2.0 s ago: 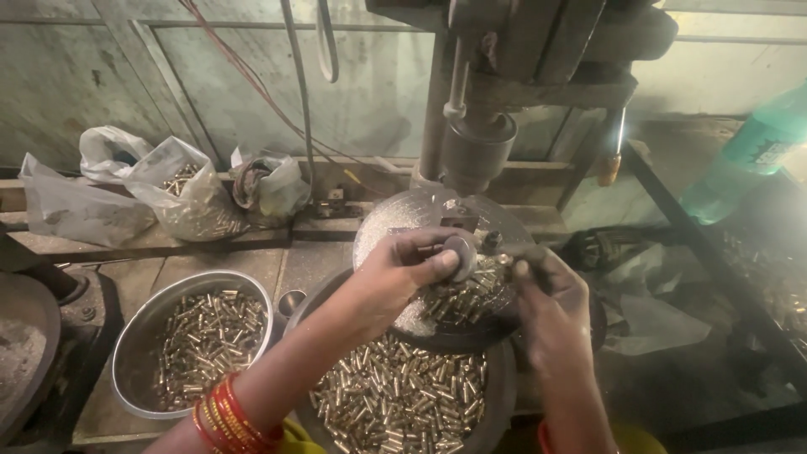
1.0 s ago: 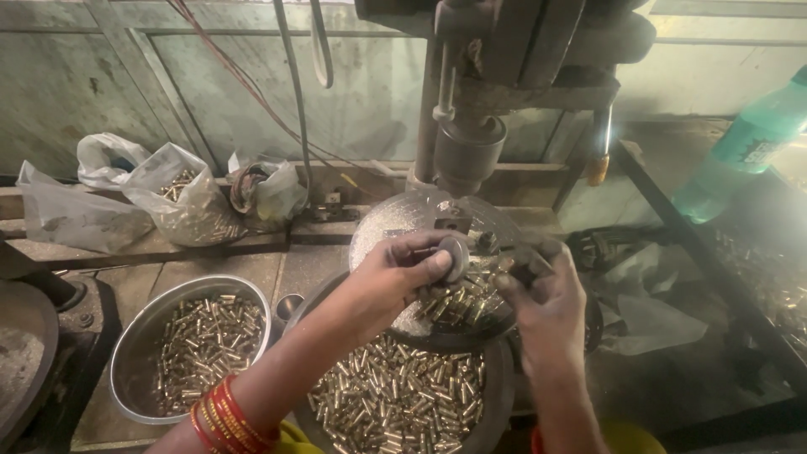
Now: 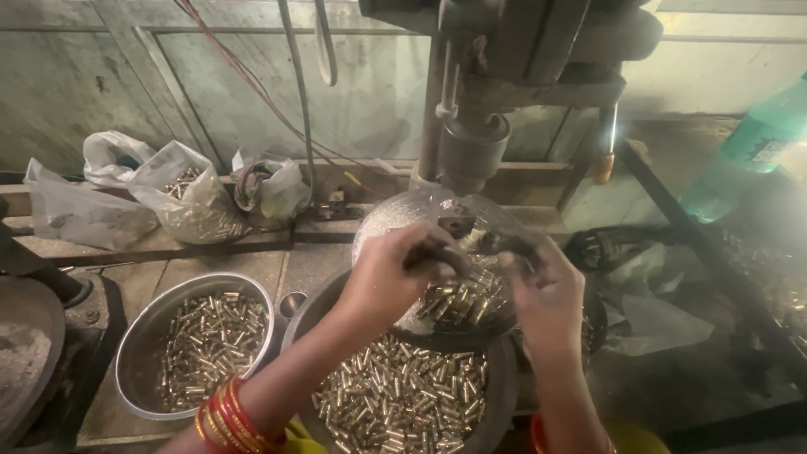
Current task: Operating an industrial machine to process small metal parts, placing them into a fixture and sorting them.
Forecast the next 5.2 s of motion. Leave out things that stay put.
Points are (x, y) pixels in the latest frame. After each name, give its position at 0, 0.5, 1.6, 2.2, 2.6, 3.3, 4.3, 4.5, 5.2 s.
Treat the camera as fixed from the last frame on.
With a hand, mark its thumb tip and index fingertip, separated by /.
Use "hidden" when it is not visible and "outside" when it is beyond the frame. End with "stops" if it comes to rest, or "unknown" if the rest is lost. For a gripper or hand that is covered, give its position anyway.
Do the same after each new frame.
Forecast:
round metal pin holder: (450, 261) (458, 255) (451, 249) (429, 263) (458, 259) (431, 244) (450, 256) (454, 243) (457, 253)
left hand: (447, 268)/(457, 253) (436, 260)/(448, 225) (441, 260)/(453, 230) (436, 276)/(448, 258) (458, 265)/(473, 244) (425, 255)/(437, 227) (449, 260)/(429, 203) (450, 247)/(422, 199) (459, 261)/(472, 241)
right hand: (497, 259)/(501, 236) (503, 271)/(499, 253) (536, 242)/(536, 243) (529, 295)/(530, 285) (509, 268)/(511, 253) (493, 256)/(491, 236) (575, 96)/(580, 79) (565, 106)/(575, 95) (530, 304)/(526, 296)

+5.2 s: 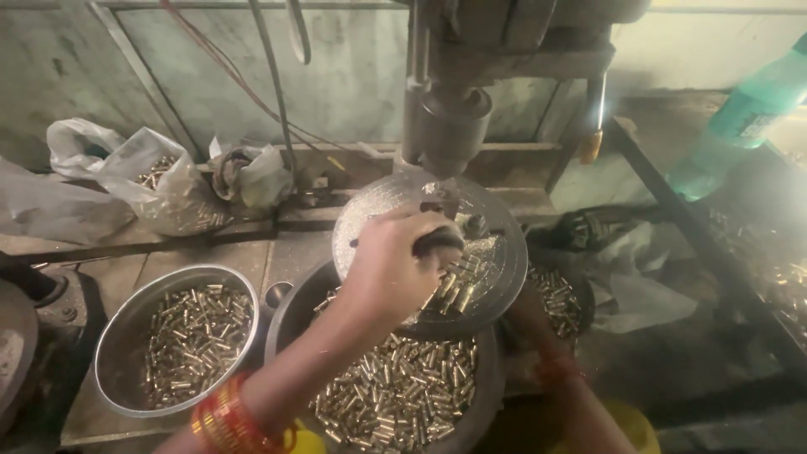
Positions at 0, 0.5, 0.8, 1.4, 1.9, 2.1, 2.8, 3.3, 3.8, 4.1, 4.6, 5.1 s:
round metal pin holder: (441, 242) (439, 243) (456, 251) (431, 241) (430, 239) (439, 228) (449, 226) (462, 242) (428, 245) (447, 248) (417, 228) (444, 235)
drill press feed lever: (591, 140) (591, 140) (591, 140) (591, 140) (591, 140) (591, 140) (602, 121) (579, 140) stops
brass pin: hidden hidden hidden hidden hidden hidden hidden hidden (541, 245) (481, 246) hidden hidden
left hand: (443, 250)/(457, 228) (437, 247)/(457, 224) (451, 258)/(469, 227) (428, 250)/(440, 224) (419, 239)/(410, 187) (420, 237)/(409, 168) (445, 233)/(422, 191) (458, 249)/(469, 220) (430, 252)/(448, 226) (443, 253)/(467, 229) (420, 238)/(429, 219) (422, 238)/(428, 199)
right hand: (521, 286)/(517, 279) (531, 255)/(529, 235) (495, 242)/(493, 228) (489, 239)/(492, 216) (499, 248)/(498, 227) (559, 146)/(623, 99) (569, 108)/(572, 96) (512, 299)/(514, 279) (554, 254)/(548, 237) (501, 249)/(505, 234) (487, 252)/(490, 221) (485, 256)/(482, 241)

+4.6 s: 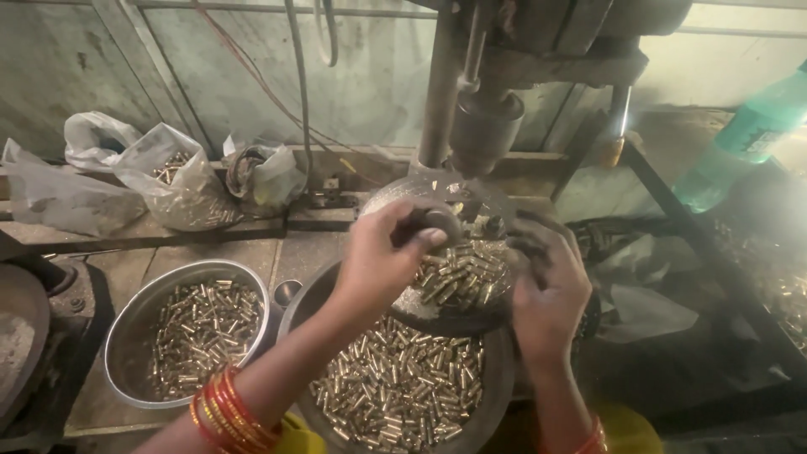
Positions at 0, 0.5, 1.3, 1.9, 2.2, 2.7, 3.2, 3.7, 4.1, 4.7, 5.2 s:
round metal pin holder: (439, 228) (465, 235) (460, 237) (469, 233) (452, 250) (464, 244) (441, 233) (448, 232) (458, 229) (451, 247) (460, 240)
left hand: (442, 237)/(451, 220) (442, 238)/(451, 201) (460, 239)/(427, 179) (464, 243)/(475, 214) (458, 261)/(467, 243) (461, 251)/(477, 225) (443, 242)/(451, 219) (435, 237)/(443, 220) (443, 233)/(429, 166) (451, 256)/(430, 199) (458, 245)/(469, 226)
right hand: (505, 253)/(511, 223) (503, 258)/(500, 243) (569, 80)/(574, 63) (515, 305)/(518, 289) (517, 304)/(525, 284) (522, 250)/(524, 239) (512, 235)/(515, 214) (515, 248)/(508, 233) (521, 249)/(521, 231) (594, 94)/(614, 72) (550, 217)/(558, 196)

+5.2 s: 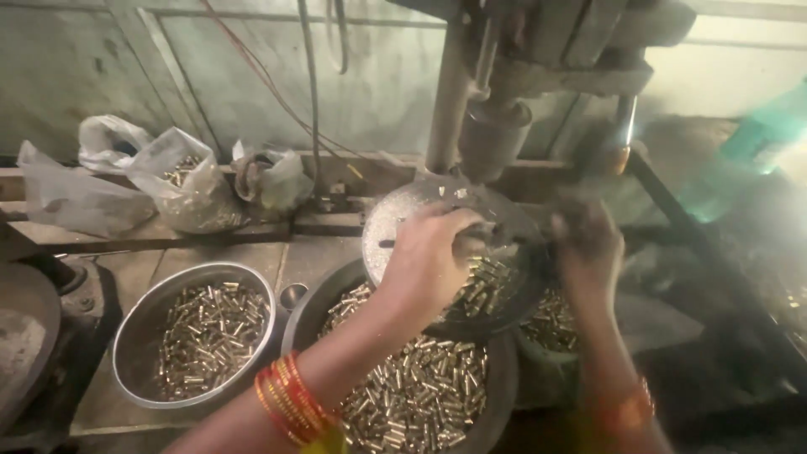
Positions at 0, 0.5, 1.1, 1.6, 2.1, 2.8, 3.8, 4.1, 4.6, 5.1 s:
round metal pin holder: (472, 236) (403, 244) (409, 261) (413, 271) (408, 272) (410, 303) (390, 305) (404, 273) (437, 262) (470, 241)
small pile of brass pins: (483, 286) (483, 286) (446, 269) (447, 275) (445, 284) (444, 304) hidden hidden hidden hidden
left hand: (469, 240)/(480, 222) (414, 248)/(418, 241) (424, 269)/(424, 251) (423, 281)/(426, 270) (421, 285)/(421, 274) (425, 318)/(431, 304) (382, 300)/(405, 301) (410, 274)/(410, 262) (434, 269)/(444, 248) (480, 250)/(481, 227)
right hand: (558, 215)/(566, 195) (477, 222)/(481, 219) (473, 257)/(474, 231) (470, 254)/(457, 234) (465, 254)/(451, 236) (474, 291)/(452, 264) (463, 379)/(447, 367) (509, 369)/(506, 340) (549, 333)/(556, 309) (535, 315)/(536, 307)

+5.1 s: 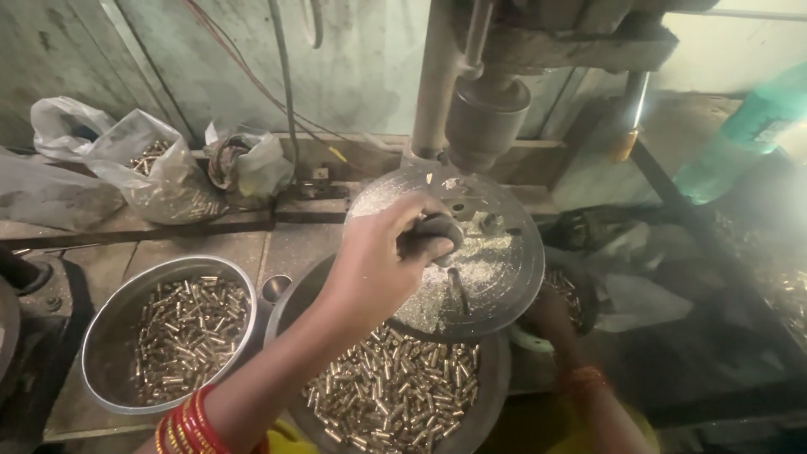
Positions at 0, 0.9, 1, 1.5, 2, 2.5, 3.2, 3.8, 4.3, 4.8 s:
round metal pin holder: (438, 235) (466, 237) (462, 237) (458, 243) (434, 235) (439, 221) (448, 224) (447, 229) (438, 242) (429, 233)
brass pin: hidden hidden hidden hidden hidden hidden hidden hidden (499, 237) (468, 238)
left hand: (449, 244)/(450, 218) (464, 236)/(480, 233) (461, 238)/(477, 235) (460, 244)/(475, 239) (419, 233)/(433, 222) (414, 226)/(407, 158) (437, 226)/(411, 179) (438, 239)/(456, 213) (436, 245)/(455, 229) (426, 237)/(442, 227)
right hand: (520, 303)/(521, 294) (522, 256)/(532, 241) (516, 255)/(526, 240) (503, 251)/(509, 221) (494, 261)/(486, 239) (535, 224)/(556, 207) (565, 67)/(579, 43) (497, 292)/(501, 286) (516, 245)/(521, 223) (480, 239)/(480, 214)

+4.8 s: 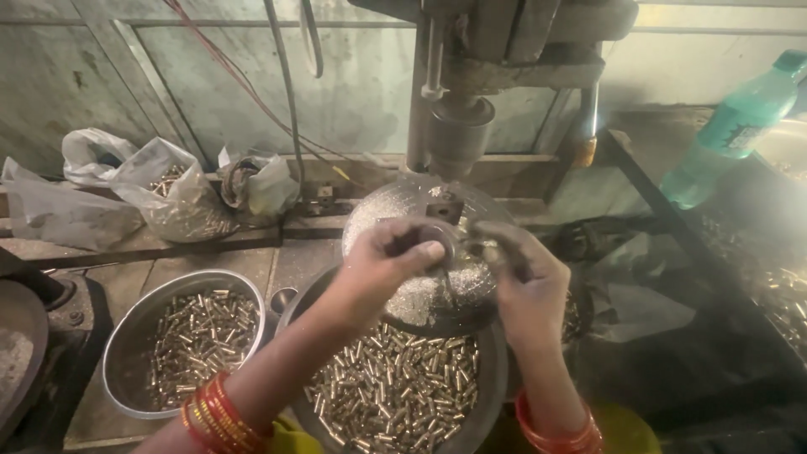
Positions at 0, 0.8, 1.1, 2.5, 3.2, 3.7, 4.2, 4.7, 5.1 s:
round metal pin holder: (435, 245) (443, 236) (442, 249) (407, 239) (439, 244) (435, 230) (446, 249) (447, 234) (424, 243)
left hand: (433, 248)/(447, 238) (418, 251)/(409, 169) (429, 259)/(420, 182) (413, 247)/(415, 218) (433, 249)/(448, 228) (429, 235)/(409, 185) (440, 252)/(407, 191) (435, 245)/(448, 211) (430, 258)/(440, 241)
right hand: (483, 249)/(482, 226) (586, 175)/(597, 157) (561, 99)/(586, 54) (545, 255)/(546, 250) (501, 229)/(500, 222) (495, 240)/(496, 223) (555, 69)/(578, 50) (512, 266)/(510, 257) (517, 291)/(519, 280)

